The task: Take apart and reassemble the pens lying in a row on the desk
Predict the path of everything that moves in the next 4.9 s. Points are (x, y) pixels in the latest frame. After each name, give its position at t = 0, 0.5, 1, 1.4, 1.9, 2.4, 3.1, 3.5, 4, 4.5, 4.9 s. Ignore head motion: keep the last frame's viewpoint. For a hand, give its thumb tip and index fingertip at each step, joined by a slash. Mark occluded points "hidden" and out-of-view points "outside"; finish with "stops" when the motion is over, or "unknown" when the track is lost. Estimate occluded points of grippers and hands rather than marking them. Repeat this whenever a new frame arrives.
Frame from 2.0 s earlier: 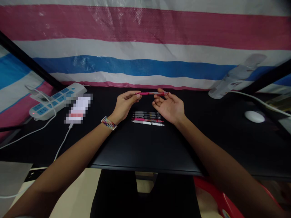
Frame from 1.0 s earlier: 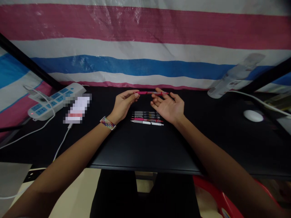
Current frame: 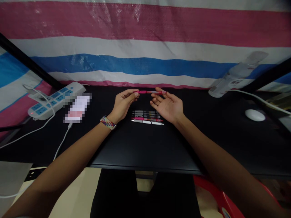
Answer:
pink pen: (151, 92) (152, 92) (148, 99) (148, 106) (147, 110) stops
white pen: (148, 122) (148, 122) (148, 122) (148, 122) (148, 122) (148, 122) (148, 122) (148, 122) (145, 127) (148, 112) (150, 104)
left hand: (139, 93)/(138, 91) (140, 95)/(139, 92) (141, 99)/(141, 97) (143, 105)/(143, 105) (141, 108)/(142, 110) (144, 104)/(145, 105) (145, 103)/(146, 108) (141, 100)/(143, 105) (137, 98)/(140, 103) (142, 96)/(144, 105) (145, 101)/(144, 102)
right hand: (165, 92)/(158, 89) (166, 89)/(157, 89) (156, 98)/(155, 97) (155, 106)/(152, 107) (154, 108)/(151, 111) (154, 105)/(151, 104) (150, 106)/(147, 107) (147, 111)/(148, 115) (140, 128)/(143, 125) (144, 113)/(147, 114) (150, 104)/(152, 102)

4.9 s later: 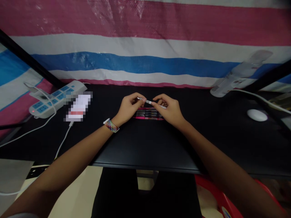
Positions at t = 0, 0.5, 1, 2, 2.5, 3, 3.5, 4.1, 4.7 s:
white pen: (151, 103) (148, 97) (150, 97) (149, 96) (153, 93) (157, 93) (157, 93) (150, 96) (149, 98)
left hand: (146, 99)/(146, 100) (142, 93)/(139, 101) (143, 94)/(141, 101) (137, 88)/(134, 105) (136, 93)/(136, 92) (136, 94)/(135, 92) (135, 92)/(135, 94) (143, 96)/(140, 97) (144, 97)/(140, 100)
right hand: (151, 103)/(153, 101) (156, 98)/(156, 96) (159, 95)/(158, 94) (161, 96)/(160, 93) (166, 92)/(164, 93) (170, 91)/(169, 93) (170, 92)/(169, 92) (161, 94)/(160, 96) (160, 94)/(159, 96)

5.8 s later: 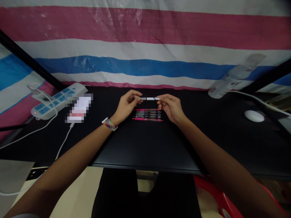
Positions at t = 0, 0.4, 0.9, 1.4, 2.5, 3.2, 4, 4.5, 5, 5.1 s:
right hand: (159, 97)/(158, 98) (159, 96)/(158, 97) (159, 96)/(159, 97) (161, 98)/(158, 97) (167, 95)/(161, 91) (168, 94)/(163, 89) (166, 92)/(162, 91) (166, 93)/(162, 89) (167, 92)/(164, 90) (167, 92)/(164, 91)

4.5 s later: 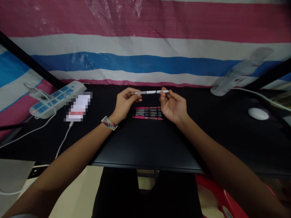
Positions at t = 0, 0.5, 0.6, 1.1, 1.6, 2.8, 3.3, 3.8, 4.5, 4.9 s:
white pen: (151, 92) (152, 92) (152, 92) (152, 91) (152, 92) (148, 106) stops
pink pen: (148, 118) (148, 118) (148, 118) (148, 118) (148, 118) (148, 118) (150, 118) (152, 118) (151, 99) (150, 98)
left hand: (141, 93)/(140, 93) (141, 94)/(141, 93) (142, 94)/(141, 94) (141, 94)/(140, 93) (142, 95)/(141, 94) (141, 105)/(144, 106) (151, 115)/(149, 114) (151, 118)/(150, 118) (146, 100)/(148, 101) (145, 100)/(144, 97)

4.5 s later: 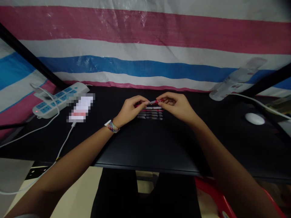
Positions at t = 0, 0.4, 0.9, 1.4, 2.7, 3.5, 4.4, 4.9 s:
pink pen: (153, 102) (152, 101) (152, 99) (152, 98) (154, 95) (155, 95) (153, 99) (152, 99)
left hand: (148, 103)/(150, 104) (147, 103)/(146, 100) (145, 101)/(143, 98) (145, 101)/(143, 97) (138, 95)/(137, 94) (138, 92)/(136, 96) (145, 100)/(144, 94) (145, 100)/(144, 89)
right hand: (156, 104)/(156, 102) (163, 102)/(164, 100) (162, 101)/(163, 99) (162, 100)/(164, 98) (171, 97)/(172, 95) (173, 96)/(174, 94) (163, 100)/(165, 99) (163, 100)/(164, 98)

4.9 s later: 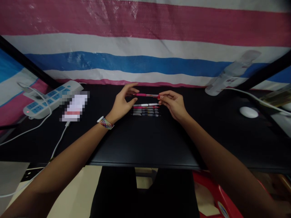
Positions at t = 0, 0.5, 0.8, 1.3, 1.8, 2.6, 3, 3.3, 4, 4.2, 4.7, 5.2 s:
left hand: (140, 97)/(138, 86) (138, 97)/(137, 92) (140, 96)/(140, 96) (142, 97)/(141, 94) (143, 96)/(141, 93) (141, 96)/(139, 93) stops
right hand: (158, 96)/(160, 95) (158, 96)/(159, 94) (158, 96)/(160, 94) (166, 88)/(155, 90) (164, 90)/(157, 92) (162, 92)/(158, 91) (163, 93)/(158, 92) (166, 92)/(160, 89) stops

